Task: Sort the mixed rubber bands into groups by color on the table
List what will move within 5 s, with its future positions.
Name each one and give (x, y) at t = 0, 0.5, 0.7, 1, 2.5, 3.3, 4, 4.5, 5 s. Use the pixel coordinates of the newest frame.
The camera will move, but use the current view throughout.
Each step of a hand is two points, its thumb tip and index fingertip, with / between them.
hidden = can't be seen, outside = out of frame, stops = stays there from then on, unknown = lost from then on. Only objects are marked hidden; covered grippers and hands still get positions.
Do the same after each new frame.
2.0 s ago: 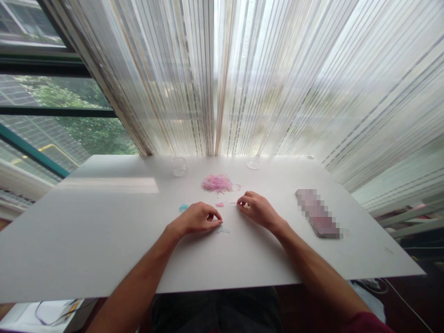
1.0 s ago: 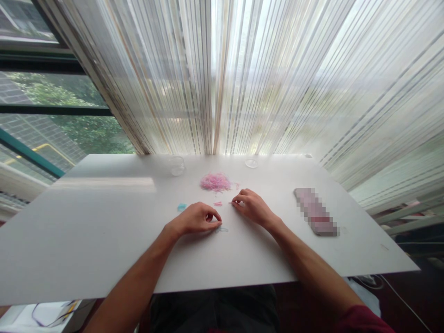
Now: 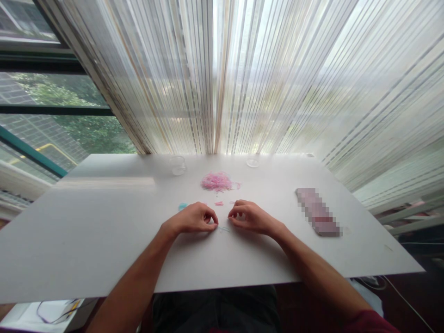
light blue rubber band: (222, 228) (188, 198) (184, 202) (181, 210) stops
left hand: (216, 227)/(217, 228) (193, 195)/(189, 198) (185, 198)/(182, 200) (178, 209)/(176, 210) (178, 215)/(176, 216) (179, 214)/(176, 215) (179, 215)/(176, 216) (181, 212)/(179, 207) (181, 214)/(183, 206)
right hand: (233, 220)/(229, 221) (233, 226)/(231, 230) stops

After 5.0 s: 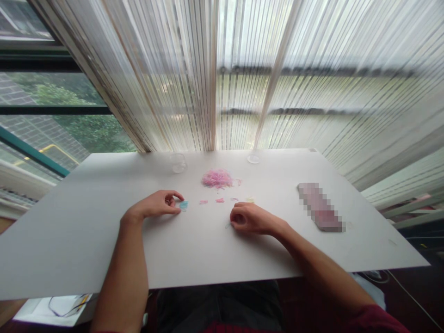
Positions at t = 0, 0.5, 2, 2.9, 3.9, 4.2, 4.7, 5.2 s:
left hand: (182, 211)/(184, 204) (206, 218)/(204, 212) (180, 216)/(178, 218) (178, 217)/(178, 219) (179, 212)/(176, 213) (181, 214)/(179, 215) stops
right hand: (237, 224)/(235, 227) (236, 222)/(233, 224) (236, 200)/(234, 201) stops

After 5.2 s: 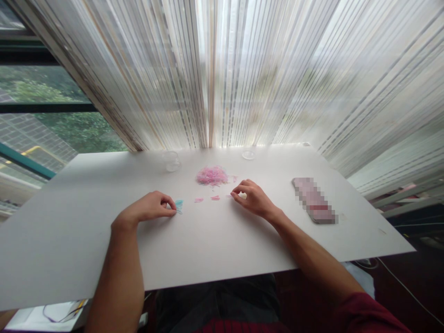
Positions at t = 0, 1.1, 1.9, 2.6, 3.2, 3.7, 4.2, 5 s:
left hand: (175, 213)/(174, 215) (178, 208)/(177, 199) (179, 210)/(179, 203) (203, 174)/(203, 173) (206, 170)/(210, 171) (205, 168)/(208, 170) (207, 175)/(209, 172) (204, 164)/(206, 166)
right hand: (233, 195)/(233, 197) (233, 194)/(233, 197) (233, 194)/(233, 197) (251, 178)/(249, 179) (250, 179)/(248, 182) stops

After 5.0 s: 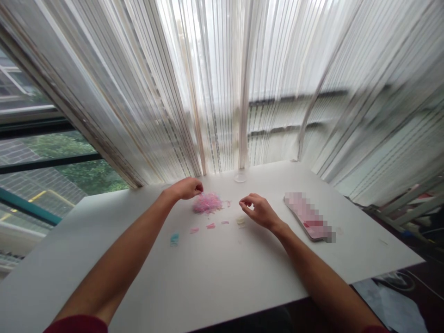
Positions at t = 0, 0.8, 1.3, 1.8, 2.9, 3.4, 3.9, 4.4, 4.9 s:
small bunch of pink rubber bands: hidden hidden (205, 195) (213, 220) (215, 263) (219, 262) stops
left hand: (199, 193)/(202, 195) (202, 195)/(204, 196) (203, 194)/(205, 196) (214, 219)/(213, 222) (207, 267)/(212, 258) (215, 265)/(219, 256) (214, 265)/(221, 252) (214, 267)/(220, 258) (213, 265)/(219, 258)
right hand: (241, 204)/(240, 207) (242, 206)/(240, 208) (242, 205)/(240, 208) (239, 207)/(237, 210) (226, 262)/(218, 254) (229, 260)/(224, 259) (228, 258)/(225, 260) (230, 258)/(227, 259) (231, 255)/(228, 258)

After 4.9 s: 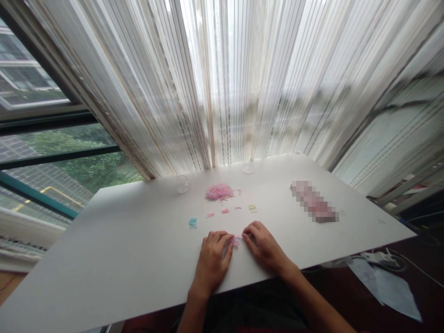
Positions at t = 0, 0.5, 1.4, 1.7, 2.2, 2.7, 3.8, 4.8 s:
light pink rubber band: hidden hidden (233, 243) (217, 226) (207, 218) (208, 217) (210, 214) (212, 214)
left hand: (231, 244)/(235, 238) (230, 241)/(234, 234) (233, 244)/(235, 245) (216, 227)/(217, 227) (204, 219)/(205, 218) (204, 219)/(206, 218) (209, 218)/(212, 210) (210, 215)/(211, 212)

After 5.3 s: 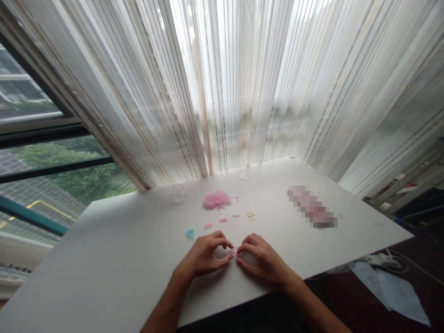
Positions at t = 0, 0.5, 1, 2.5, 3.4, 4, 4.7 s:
pink rubber band: hidden hidden (231, 253) (221, 232) (219, 223) (223, 225) (225, 226)
left hand: (230, 254)/(234, 250) (228, 253)/(232, 251) (228, 255)/(231, 256) (220, 235)/(222, 233) (216, 226)/(218, 224) (220, 230)/(221, 227) (219, 229)/(221, 228)
right hand: (239, 258)/(237, 255) (239, 257)/(237, 257) (239, 257)/(237, 259) (243, 249)/(242, 251) (236, 235)/(233, 232) (228, 226)/(227, 227) (231, 225)/(230, 227)

